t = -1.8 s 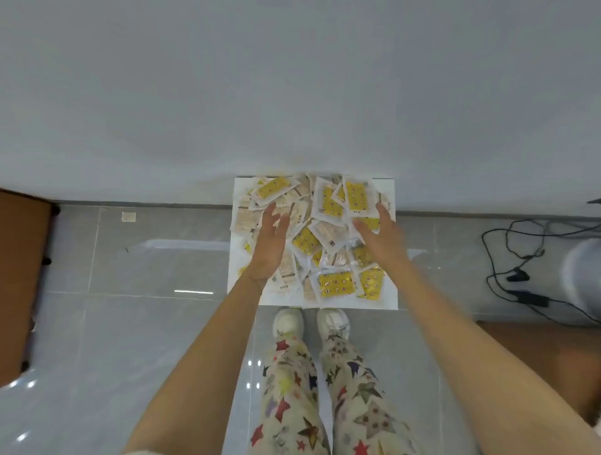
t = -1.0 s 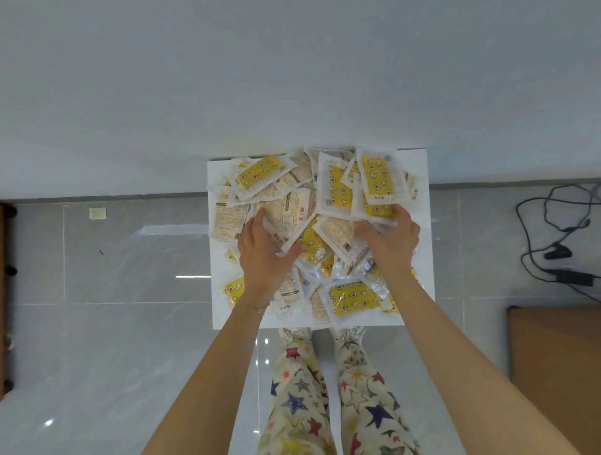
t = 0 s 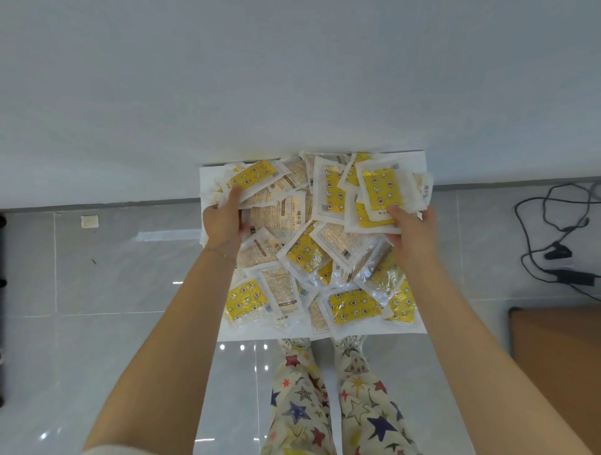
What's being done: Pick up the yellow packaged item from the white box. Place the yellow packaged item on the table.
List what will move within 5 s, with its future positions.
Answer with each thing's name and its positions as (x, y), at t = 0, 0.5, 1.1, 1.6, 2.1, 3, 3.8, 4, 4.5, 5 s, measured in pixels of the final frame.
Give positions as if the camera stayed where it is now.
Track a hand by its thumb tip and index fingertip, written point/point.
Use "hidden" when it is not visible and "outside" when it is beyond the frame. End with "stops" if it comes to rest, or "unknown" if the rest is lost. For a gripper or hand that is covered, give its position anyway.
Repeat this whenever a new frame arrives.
bunch of yellow and white packets: (254, 177) (239, 199) (206, 246) (132, 381) outside outside outside outside outside outside
bunch of yellow and white packets: (382, 195) (356, 232) (320, 252) (246, 321) outside outside hidden outside outside outside
left hand: (240, 188)/(240, 201) (229, 216)/(221, 212) (192, 262)/(182, 263) (124, 402)/(97, 395) outside outside outside outside outside outside
right hand: (385, 209)/(402, 198) (364, 247)/(377, 223) (338, 258)/(355, 224) (269, 326)/(293, 262) outside outside unknown

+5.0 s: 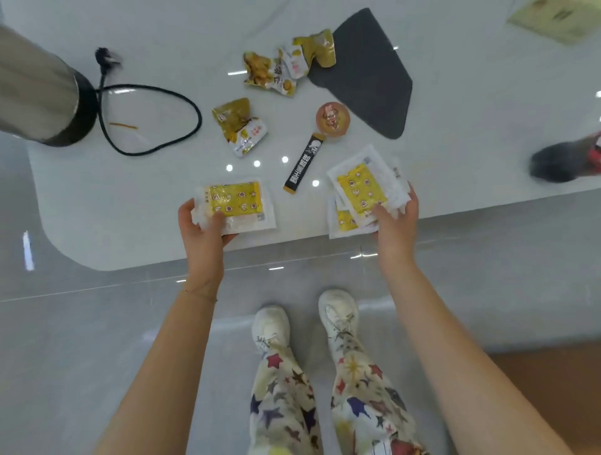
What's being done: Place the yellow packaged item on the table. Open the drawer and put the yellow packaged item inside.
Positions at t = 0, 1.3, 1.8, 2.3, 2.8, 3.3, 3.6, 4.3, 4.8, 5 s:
bunch of yellow and white packets: (236, 205) (240, 204) (240, 204) (240, 204) (241, 203) (261, 212) (258, 229) (266, 262) (257, 266) (257, 266)
bunch of yellow and white packets: (363, 192) (357, 187) (357, 187) (357, 187) (353, 182) (339, 198) (344, 223) (314, 258) (295, 268) (295, 268)
white drawer with wood-grain bottom: hidden (359, 239) (358, 271) stops
left hand: (220, 215)/(202, 201) (261, 280)/(251, 255) (248, 287)/(236, 261) (235, 251)/(215, 224) (237, 212)/(198, 192) (257, 220)/(231, 208) (258, 237)/(239, 226) (266, 270)/(249, 258) (269, 291)/(250, 260) (223, 311)/(184, 267)
right hand: (373, 211)/(399, 185) (329, 276)/(342, 246) (334, 334)/(352, 307) (325, 279)/(330, 261) (342, 191)/(390, 155) (328, 210)/(364, 178) (337, 231)/(353, 216) (315, 263)/(327, 249) (304, 297)/(302, 257) (255, 298)/(260, 231)

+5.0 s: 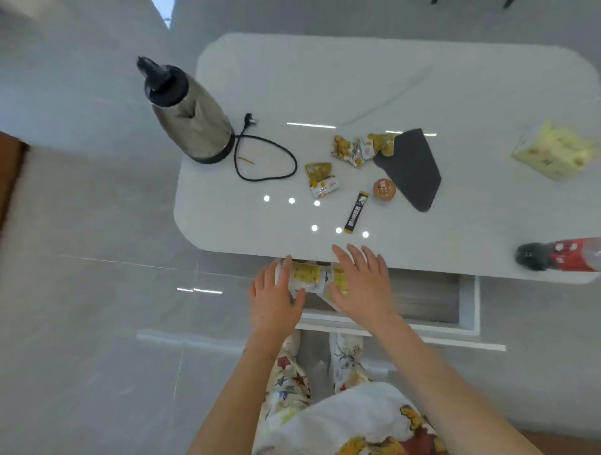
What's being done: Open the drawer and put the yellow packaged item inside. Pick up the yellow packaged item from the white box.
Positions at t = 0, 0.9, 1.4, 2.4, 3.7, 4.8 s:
left hand: (302, 286)/(286, 254) outside outside outside outside outside
right hand: (330, 279)/(336, 245) outside outside outside outside outside

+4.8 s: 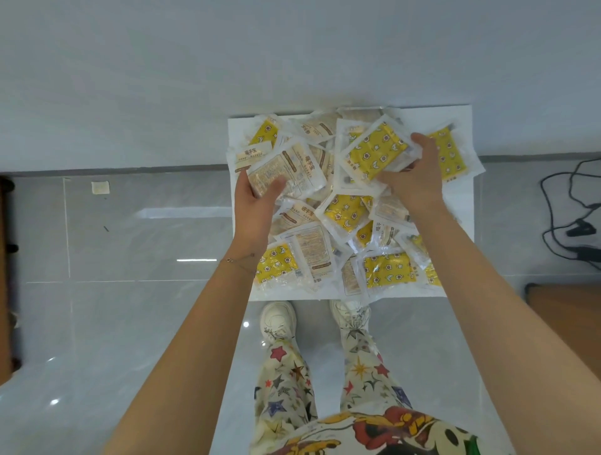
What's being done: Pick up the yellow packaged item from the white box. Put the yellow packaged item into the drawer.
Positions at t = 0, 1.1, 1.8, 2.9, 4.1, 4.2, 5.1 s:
bunch of yellow and white packets: (286, 174) (213, 241) outside outside outside outside outside
bunch of yellow and white packets: (376, 155) (329, 203) outside outside outside outside outside
left hand: (285, 180)/(271, 165) (194, 266)/(185, 248) outside outside outside outside outside
right hand: (376, 176)/(410, 135) (334, 224)/(355, 173) outside outside outside outside outside

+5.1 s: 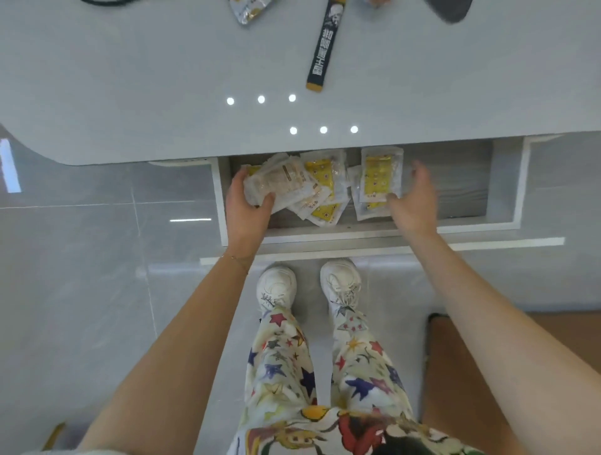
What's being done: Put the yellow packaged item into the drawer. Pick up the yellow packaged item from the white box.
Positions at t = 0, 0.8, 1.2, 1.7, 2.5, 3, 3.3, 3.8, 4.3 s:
bunch of yellow and white packets: (284, 184) (265, 197) stops
bunch of yellow and white packets: (378, 180) (362, 232) stops
left hand: (273, 194)/(249, 170) outside unknown
right hand: (388, 196)/(411, 163) (169, 360)/(16, 201) unknown

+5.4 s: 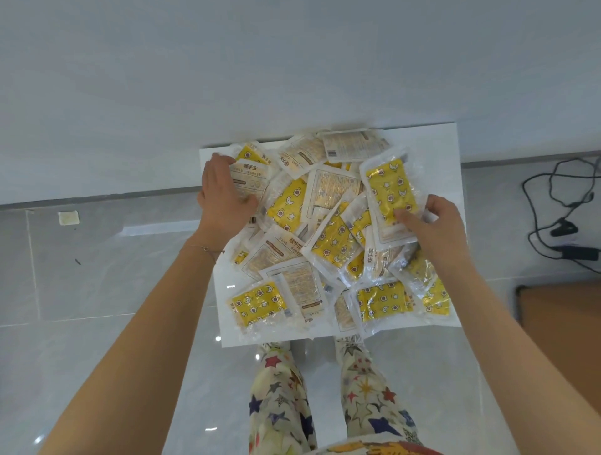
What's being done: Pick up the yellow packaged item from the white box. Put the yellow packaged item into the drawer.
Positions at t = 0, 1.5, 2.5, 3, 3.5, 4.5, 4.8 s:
bunch of yellow and white packets: (247, 178) (186, 308) hidden hidden hidden outside outside
bunch of yellow and white packets: (393, 193) (383, 251) hidden hidden hidden outside outside
left hand: (250, 200)/(234, 167) (203, 316)/(174, 280) unknown
right hand: (398, 207)/(407, 206) (391, 260)/(408, 216) unknown

